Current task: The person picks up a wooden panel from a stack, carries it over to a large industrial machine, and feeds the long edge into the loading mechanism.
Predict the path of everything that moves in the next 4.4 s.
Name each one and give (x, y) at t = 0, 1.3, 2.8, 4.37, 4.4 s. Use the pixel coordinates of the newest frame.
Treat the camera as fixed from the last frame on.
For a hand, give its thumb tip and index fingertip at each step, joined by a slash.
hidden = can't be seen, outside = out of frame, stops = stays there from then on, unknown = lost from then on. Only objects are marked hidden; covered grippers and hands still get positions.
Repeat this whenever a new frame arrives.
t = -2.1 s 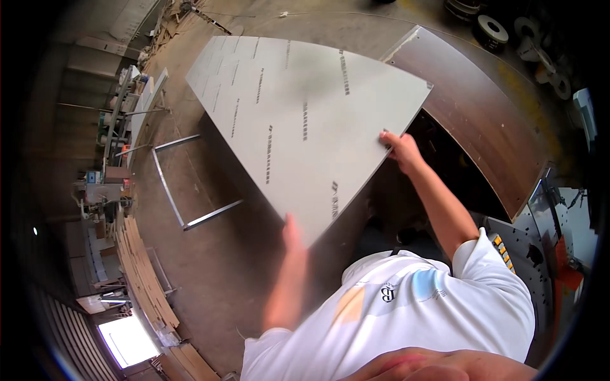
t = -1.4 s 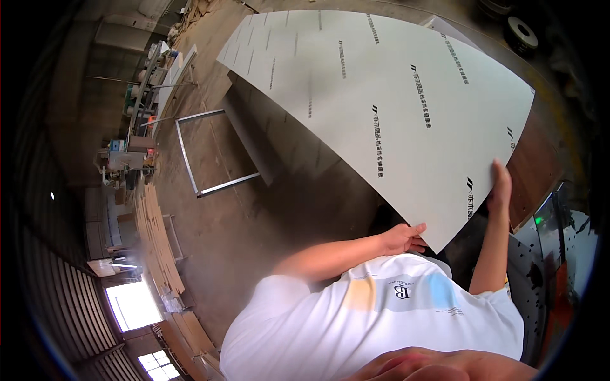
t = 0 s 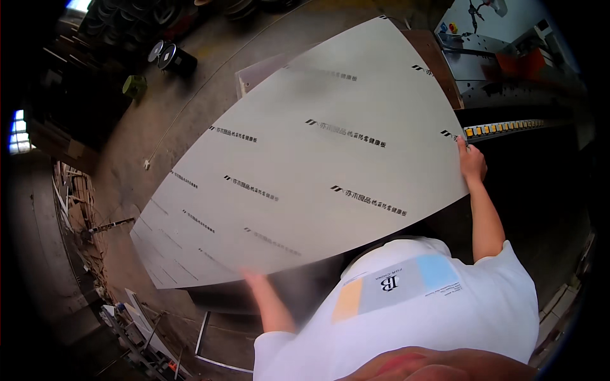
wide grey panel with printed logos: (281, 181) (256, 156) (263, 158) (154, 208) (153, 208)
left hand: (240, 259)/(245, 254) (202, 245)/(213, 243) (209, 244)/(219, 240) (151, 248)/(154, 255) (150, 248)/(153, 255)
right hand: (459, 138)/(467, 149) (464, 155)/(468, 173) (470, 166)/(476, 176) (192, 241)/(195, 242) (189, 241)/(192, 242)

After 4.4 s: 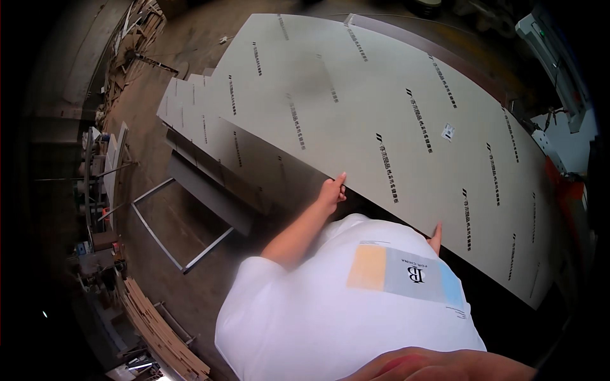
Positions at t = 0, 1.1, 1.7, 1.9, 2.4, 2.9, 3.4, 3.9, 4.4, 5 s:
wide grey panel with printed logos: (404, 139) (357, 105) (281, 85) (267, 75) (266, 77) (239, 67) (258, 69) (278, 63) (307, 78) (296, 65)
left hand: (347, 175)/(343, 186) (325, 164)/(323, 171) (230, 77)/(229, 76) (233, 72)/(232, 72) (236, 83)/(238, 88) (240, 103)/(244, 103) (250, 109)/(251, 116) (252, 114)/(249, 121) (254, 113)/(251, 121) (260, 119)/(257, 126)
right hand: (441, 222)/(425, 217) (416, 204)/(403, 198) (355, 172)/(348, 172) (335, 161)/(332, 167) (299, 143)/(297, 149) (272, 129)/(275, 136) (272, 124)/(274, 127) (275, 131)/(277, 133) (280, 134)/(280, 134) (295, 145)/(289, 144)

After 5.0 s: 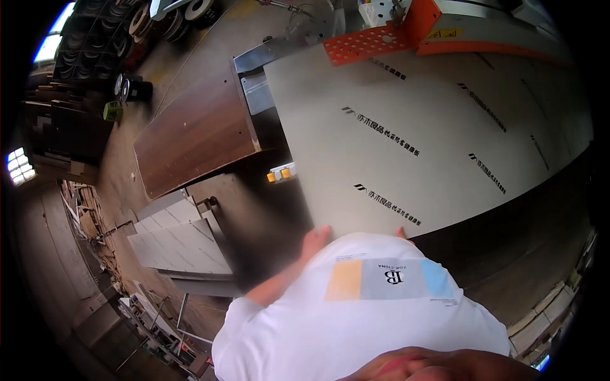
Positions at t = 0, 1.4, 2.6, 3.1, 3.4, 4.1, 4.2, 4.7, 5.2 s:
wide grey panel with printed logos: (462, 124) (482, 127) (473, 131) (508, 107) stops
left hand: (326, 227)/(326, 236) (333, 222)/(332, 228) (301, 210)/(299, 210) (267, 216)/(266, 217) (284, 199)/(284, 199) (405, 200)/(395, 203) (421, 196)/(412, 199) (466, 127)/(463, 128) (488, 53)/(490, 51)
right hand: (413, 221)/(395, 224) (425, 213)/(412, 213) (434, 202)/(425, 195) (361, 254)/(355, 258) (359, 261)/(355, 264) (436, 251)/(432, 252) (451, 245)/(445, 248) (493, 177)/(487, 181) (510, 108)/(507, 114)

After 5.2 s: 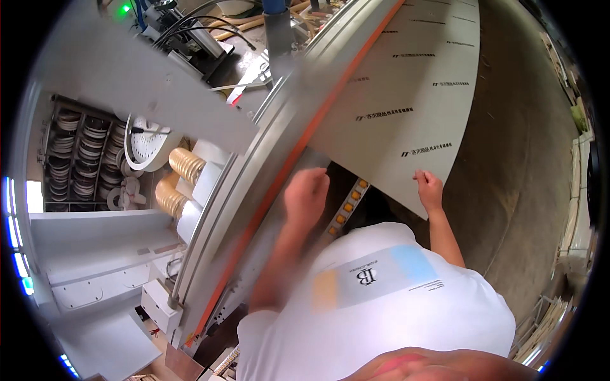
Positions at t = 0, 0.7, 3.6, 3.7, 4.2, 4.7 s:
left hand: (322, 179)/(322, 174) (246, 131)/(236, 135) (262, 127)/(249, 122) (280, 143)/(266, 135) (378, 375)/outside outside
right hand: (417, 171)/(417, 177) (325, 5)/(328, 8) (322, 17)/(321, 17) (327, 37)/(324, 35) (336, 201)/(341, 195) (309, 229)/(305, 231)

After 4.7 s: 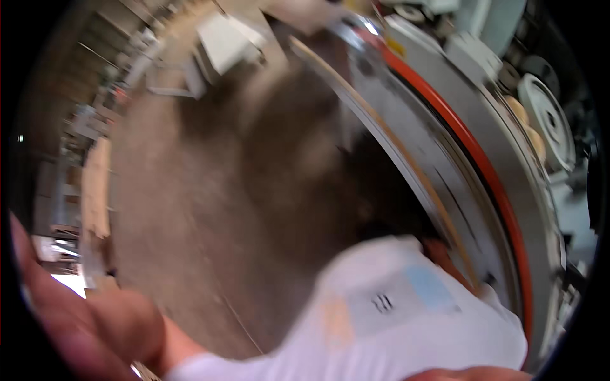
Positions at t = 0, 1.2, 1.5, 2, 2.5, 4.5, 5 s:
narrow grey panel with printed logos: (227, 40) (227, 40) (227, 40) (227, 40) (222, 28) (252, 0) (260, 4)
left hand: outside/(118, 368) (153, 4)/(152, 4) outside (200, 37)/(201, 39) (223, 67)/(223, 77) (237, 20)/(241, 22) (234, 19)/(237, 21)
right hand: (423, 248)/(423, 242) (291, 84)/(296, 87) (267, 58)/(273, 60) (272, 41)/(277, 43) (267, 35)/(268, 39) (297, 0)/(299, 5) (286, 9)/(286, 17)

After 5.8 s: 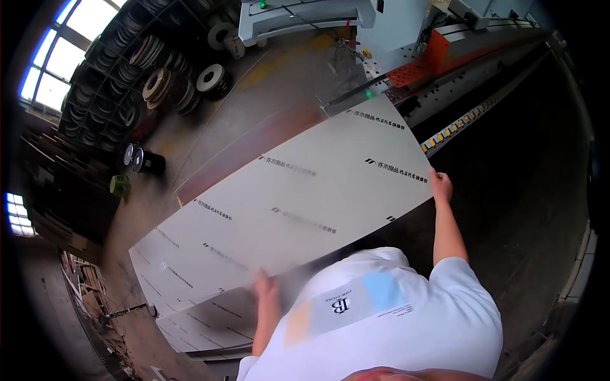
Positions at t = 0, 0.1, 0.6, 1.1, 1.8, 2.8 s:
narrow grey panel with printed logos: (267, 210) (270, 204) (283, 200) (276, 207) (260, 222) (184, 273)
left hand: (256, 270)/(261, 267) (266, 267)/(272, 265) (238, 277)/(246, 275) (233, 286)/(242, 286) (237, 286)/(247, 286) (191, 304)/(196, 308)
right hand: (428, 169)/(430, 177) (441, 178)/(438, 182) (391, 209)/(388, 221) (384, 218)/(384, 234) (391, 215)/(390, 232) (267, 272)/(273, 281)

